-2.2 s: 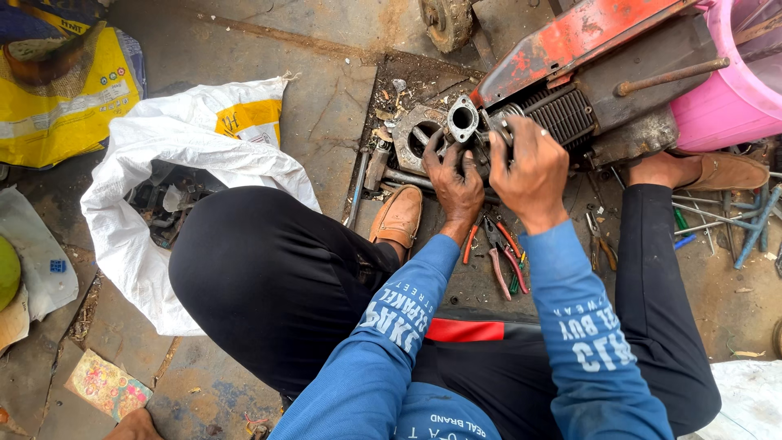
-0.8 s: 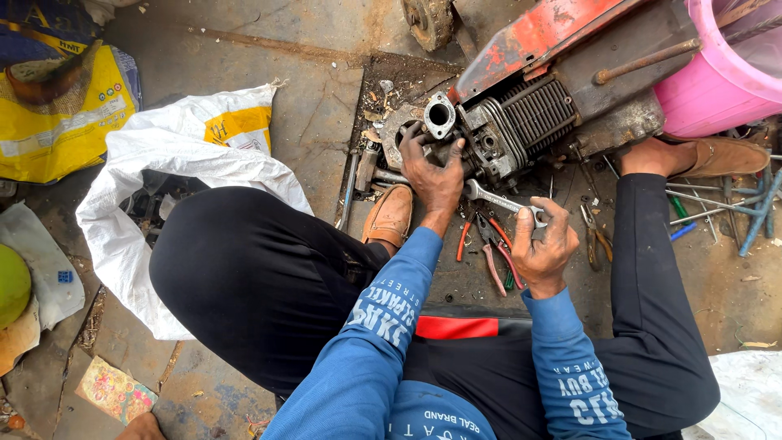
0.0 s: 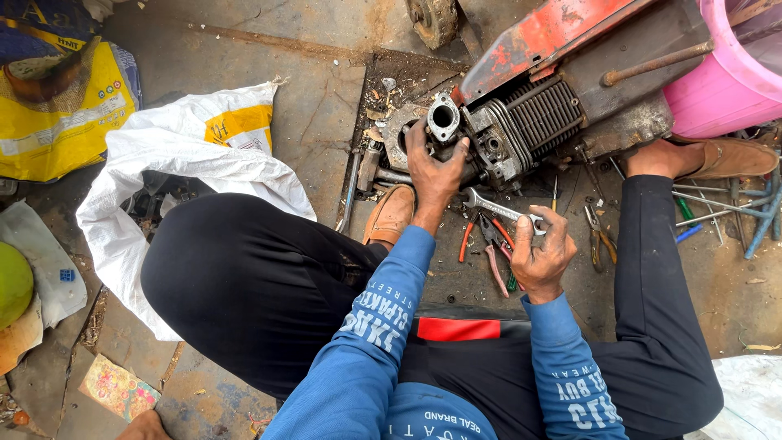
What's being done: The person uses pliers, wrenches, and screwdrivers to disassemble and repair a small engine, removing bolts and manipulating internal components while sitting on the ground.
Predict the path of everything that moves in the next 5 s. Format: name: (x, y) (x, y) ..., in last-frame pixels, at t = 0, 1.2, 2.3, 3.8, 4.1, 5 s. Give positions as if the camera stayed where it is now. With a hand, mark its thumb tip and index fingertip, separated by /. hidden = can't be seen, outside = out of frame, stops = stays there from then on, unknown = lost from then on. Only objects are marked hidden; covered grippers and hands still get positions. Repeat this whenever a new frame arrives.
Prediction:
silver open-ended wrench: (506, 211) (482, 176) (486, 139) (482, 175) (479, 154) (495, 159)
left hand: (465, 141)/(429, 116) (447, 141)/(429, 120) (451, 137)/(430, 118) (460, 132)/(435, 119) (450, 141)/(433, 118) (438, 154)/(421, 147)
right hand: (525, 217)/(534, 208) (490, 202)/(500, 205) (502, 141)/(517, 131) (487, 199)/(493, 196) (485, 164)/(497, 158) (487, 156)/(491, 146)

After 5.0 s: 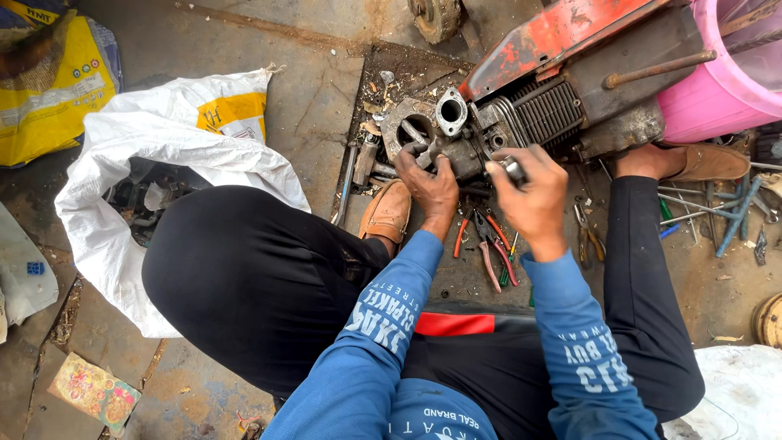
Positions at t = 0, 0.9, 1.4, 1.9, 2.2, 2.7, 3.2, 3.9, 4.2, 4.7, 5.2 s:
silver open-ended wrench: (506, 166) (504, 142) (500, 149) (497, 153) (499, 153) (500, 152) (500, 154) (497, 154) (496, 155) (495, 162) (480, 165)
right hand: (498, 163)/(503, 153) (471, 146)/(470, 144) (472, 153)/(466, 146) (469, 158)/(461, 138) (470, 165)/(460, 138) (471, 161)/(461, 133) (471, 168)/(459, 137) (470, 166)/(458, 139) (469, 167)/(457, 139) (463, 171)/(454, 142) (478, 153)/(484, 140)

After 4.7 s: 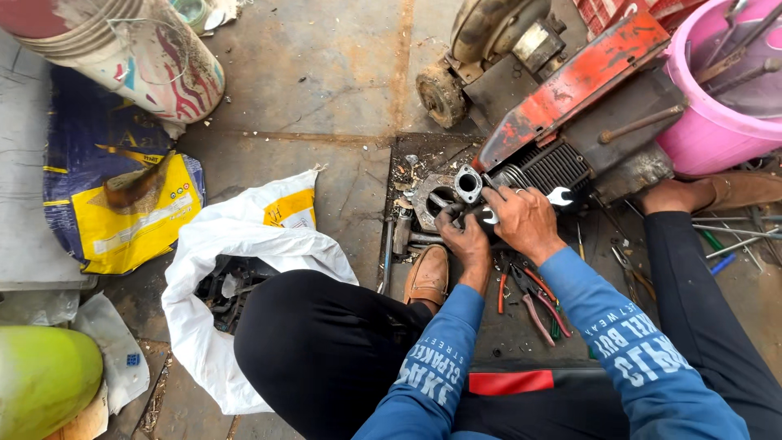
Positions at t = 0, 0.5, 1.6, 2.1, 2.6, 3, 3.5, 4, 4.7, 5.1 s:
left hand: (469, 215)/(460, 209) (485, 211)/(471, 205) (464, 207)/(459, 209) (461, 208)/(459, 210) (460, 210)/(459, 212) (464, 213)/(460, 211) (465, 216)/(460, 211) (466, 217)/(462, 211) (487, 212)/(478, 202) (490, 204)/(479, 206)
right hand: (498, 218)/(486, 193) (509, 199)/(512, 188) (501, 214)/(487, 199) (497, 206)/(493, 191) (497, 203)/(493, 193) (495, 202)/(501, 192) (494, 205)/(492, 199) (494, 209)/(490, 196) (493, 205)/(489, 190) (501, 204)/(495, 189)

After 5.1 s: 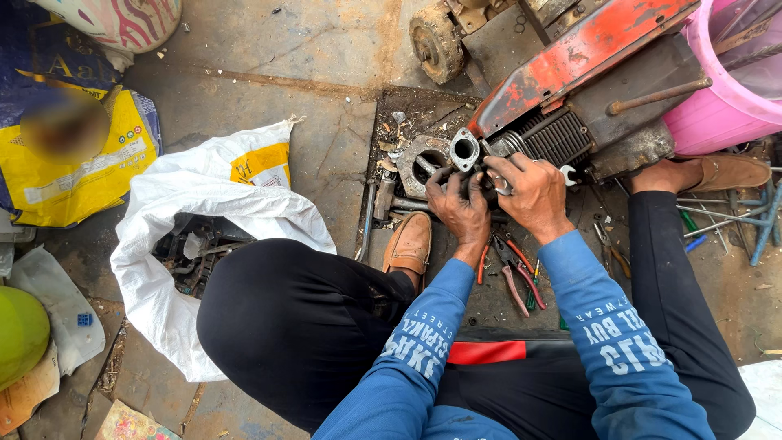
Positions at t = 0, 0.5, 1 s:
left hand: (480, 174)/(468, 175) (452, 175)/(451, 178) (450, 175)/(451, 179)

